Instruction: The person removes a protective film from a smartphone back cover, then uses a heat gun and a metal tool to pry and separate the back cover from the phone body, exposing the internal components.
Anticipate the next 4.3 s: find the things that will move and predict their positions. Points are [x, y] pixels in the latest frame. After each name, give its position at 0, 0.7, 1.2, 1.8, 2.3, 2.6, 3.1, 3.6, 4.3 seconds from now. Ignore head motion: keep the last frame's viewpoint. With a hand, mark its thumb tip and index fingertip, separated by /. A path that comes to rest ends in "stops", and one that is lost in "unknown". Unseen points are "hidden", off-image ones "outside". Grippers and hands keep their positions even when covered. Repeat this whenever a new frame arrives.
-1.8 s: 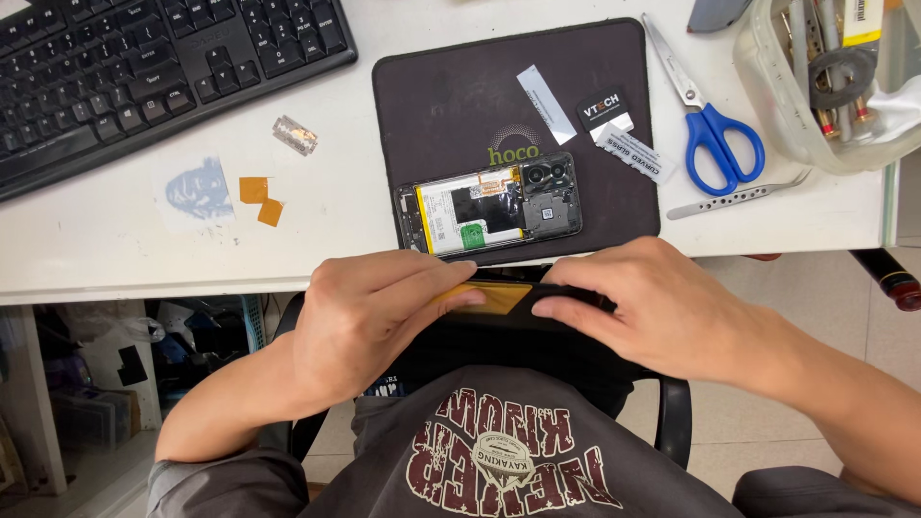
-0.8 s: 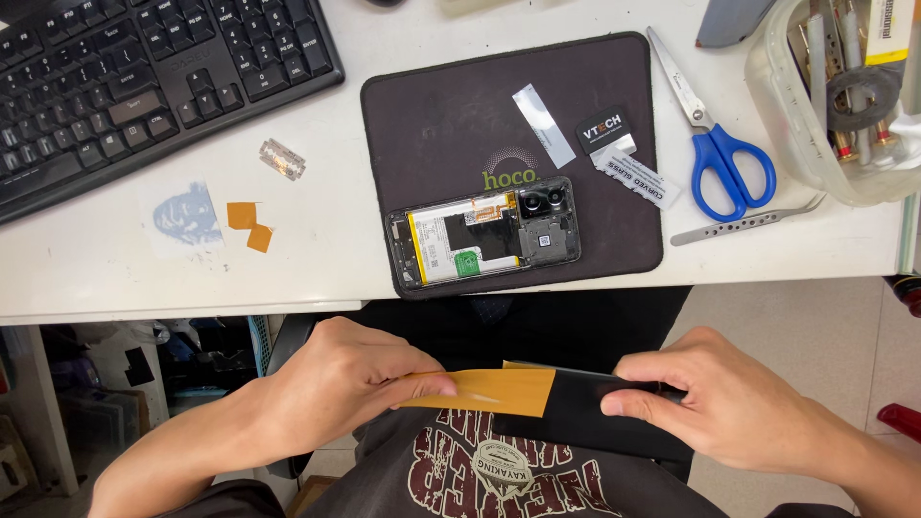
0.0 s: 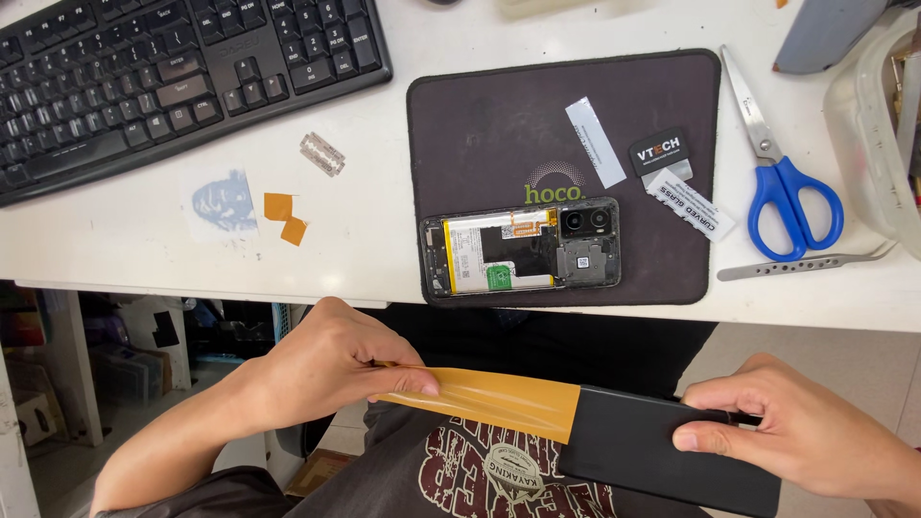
black phone back cover: [669, 450] [669, 289] [536, 209] [518, 185] [533, 178] [537, 181] [543, 180] stops
long orange protective film: [482, 400] [150, 270] hidden hidden hidden hidden [284, 172] hidden hidden
small orange film square: [294, 230] [294, 230] [294, 230] [294, 230] [294, 230] [294, 230] [294, 230] [305, 230] [319, 229]
left hand: [428, 390]/[424, 384] [135, 223]/[169, 208] [325, 249]/[300, 192] [286, 224]/[288, 216] [271, 221]/[285, 193] [303, 221]/[304, 215] [259, 183]/[261, 175] [290, 222]/[290, 230] [302, 236]/[310, 231]
right hand: [688, 439]/[719, 439] [704, 309]/[709, 295] [569, 225]/[608, 242] [557, 203]/[610, 223] [570, 193]/[613, 211] [573, 199]/[609, 212] [572, 192]/[633, 223] [583, 190]/[634, 218] [582, 194]/[618, 207]

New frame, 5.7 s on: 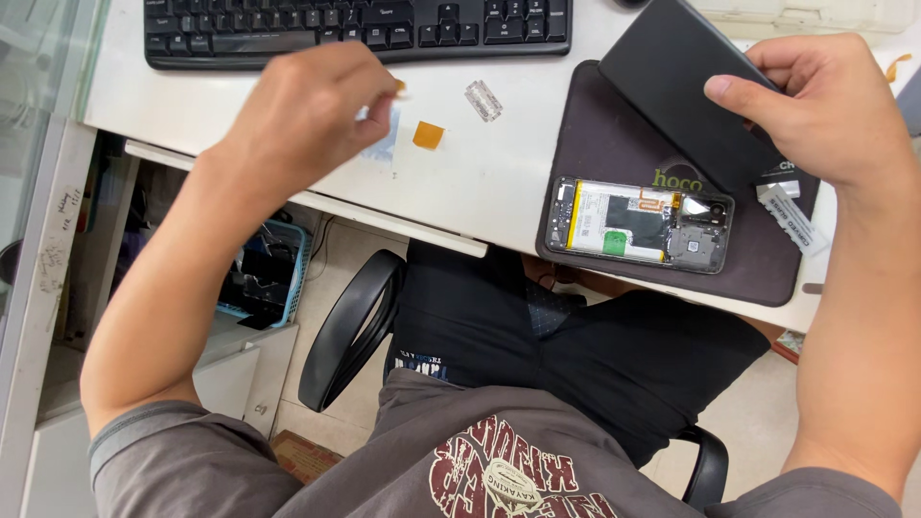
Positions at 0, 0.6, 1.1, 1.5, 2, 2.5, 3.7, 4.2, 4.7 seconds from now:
black phone back cover: [694, 94] [688, 89] [694, 91] [694, 90] [696, 89] [698, 90] [630, 113] [678, 111] [748, 109]
small orange film square: [427, 135] [436, 137] [443, 139] [442, 128] [431, 130] [437, 143] [76, 480] hidden hidden
left hand: [384, 106]/[384, 97] [412, 144]/[413, 140] [411, 170]/[424, 145] [420, 130]/[416, 128] [412, 148]/[422, 133] [406, 154]/[412, 150] [98, 468]/[68, 466] outside [210, 485]/[187, 504]
right hand: [716, 90]/[720, 95] [713, 84]/[714, 87] [721, 84]/[723, 89] [722, 80]/[727, 87] [723, 80]/[729, 90] [725, 77]/[730, 84] [608, 119]/[607, 92] unknown

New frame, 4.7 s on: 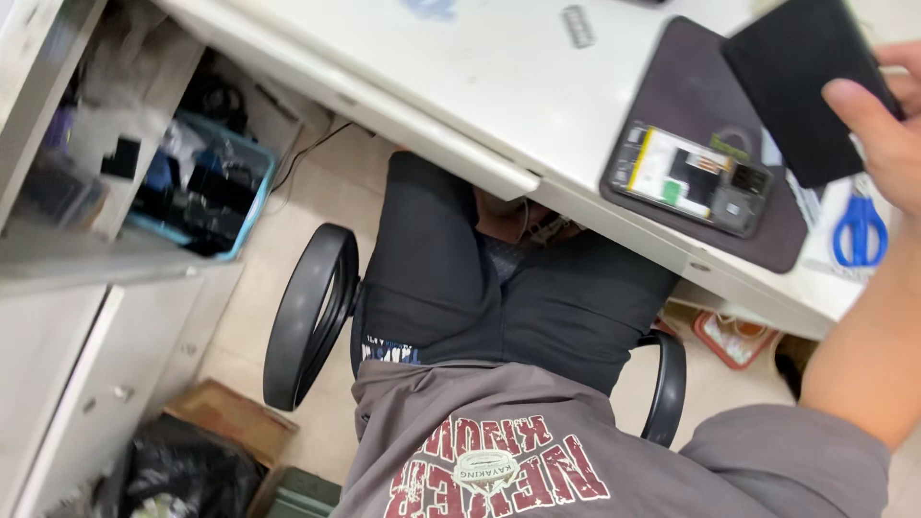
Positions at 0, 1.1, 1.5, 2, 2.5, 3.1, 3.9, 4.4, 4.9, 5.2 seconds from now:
black phone back cover: [813, 86] [857, 106] [778, 101] [745, 99] [758, 106] stops
right hand: [860, 103]/[875, 73] [904, 129]/outside [834, 121]/[849, 111] [827, 164]/outside [914, 259]/outside outside outside outside unknown

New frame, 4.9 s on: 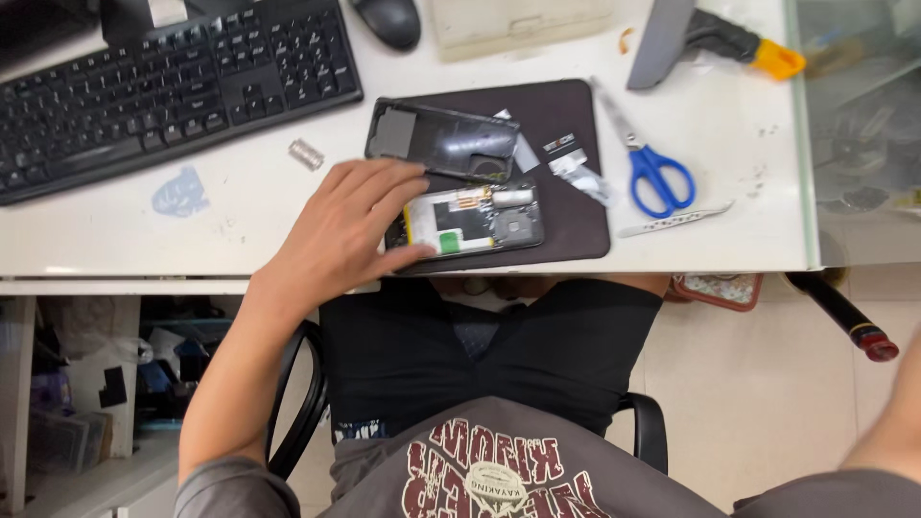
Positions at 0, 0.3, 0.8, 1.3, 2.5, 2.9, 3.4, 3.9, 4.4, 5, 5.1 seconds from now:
black phone back cover: [442, 141] [442, 141] [442, 141] [442, 141] [442, 141] [412, 183] [425, 222] stops
opened phone body with exposed battery: [463, 220] [463, 220] [470, 269] [230, 124] [176, 159] stops
gray and blue rotary tool with metal rod: hidden hidden [745, 401] [606, 355] [463, 308] [520, 235] [582, 185] [547, 212] [528, 217] [528, 229] [531, 230]
black VTECH card: [563, 151] [563, 151] [563, 151] [563, 151] [563, 151] [563, 151] [557, 131] [540, 129] stops
left hand: [424, 245]/[417, 179] [406, 268]/[384, 188] [446, 321]/[432, 242] [252, 178]/[183, 103] [494, 321]/[487, 274] [431, 234]/[417, 148] [427, 262]/[436, 178] [436, 263]/[440, 185] stops

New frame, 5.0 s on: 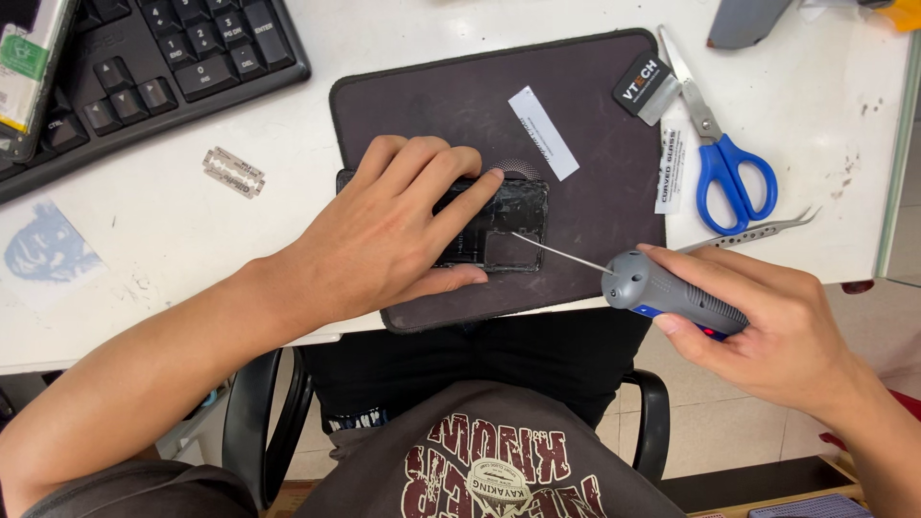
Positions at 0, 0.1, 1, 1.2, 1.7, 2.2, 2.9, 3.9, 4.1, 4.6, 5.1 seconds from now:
black phone back cover: [458, 222] [460, 222] [437, 233] stops
gray and blue rotary tool with metal rod: [673, 295] [676, 297] [671, 424] [642, 450] [578, 454] [560, 469] [559, 469] [562, 508] [559, 500] [552, 485] [584, 483]
left hand: [479, 285]/[492, 175] [482, 285]/[493, 175] [552, 419]/[513, 398] [540, 454]/[540, 329] [540, 382]/[569, 338] [507, 392]/[532, 378] [509, 380]/[535, 363] [512, 427]/[528, 427] [509, 425]/[530, 418] [496, 370]/[516, 362] [493, 360]/[509, 356]
right hand: [663, 318]/[659, 248] [660, 319]/[657, 251] [655, 434]/[681, 370] [615, 465]/[664, 399] [552, 470]/[594, 408] [537, 486]/[569, 422] [538, 489]/[562, 420] outside/[534, 467] outside/[533, 456] outside/[524, 455] outside/[572, 437]

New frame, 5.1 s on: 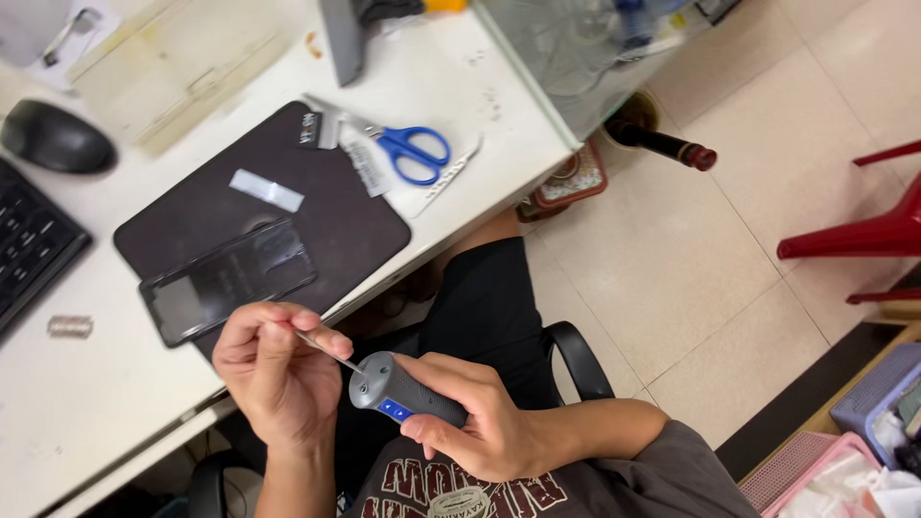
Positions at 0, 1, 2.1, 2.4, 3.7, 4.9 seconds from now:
gray and blue rotary tool with metal rod: [403, 391] [492, 354] [343, 362] [341, 351] [289, 435] [277, 464]
left hand: [273, 323]/[285, 315] [447, 290]/[472, 282] [277, 264]/[330, 278] [276, 257]/[332, 273] [385, 393]/[350, 412] [382, 415]/[341, 433]
right hand: [409, 422]/[387, 362] [485, 368]/[485, 322] [336, 387]/[337, 308] [331, 379]/[331, 309] [404, 370]/[407, 347] [419, 407]/[417, 375]

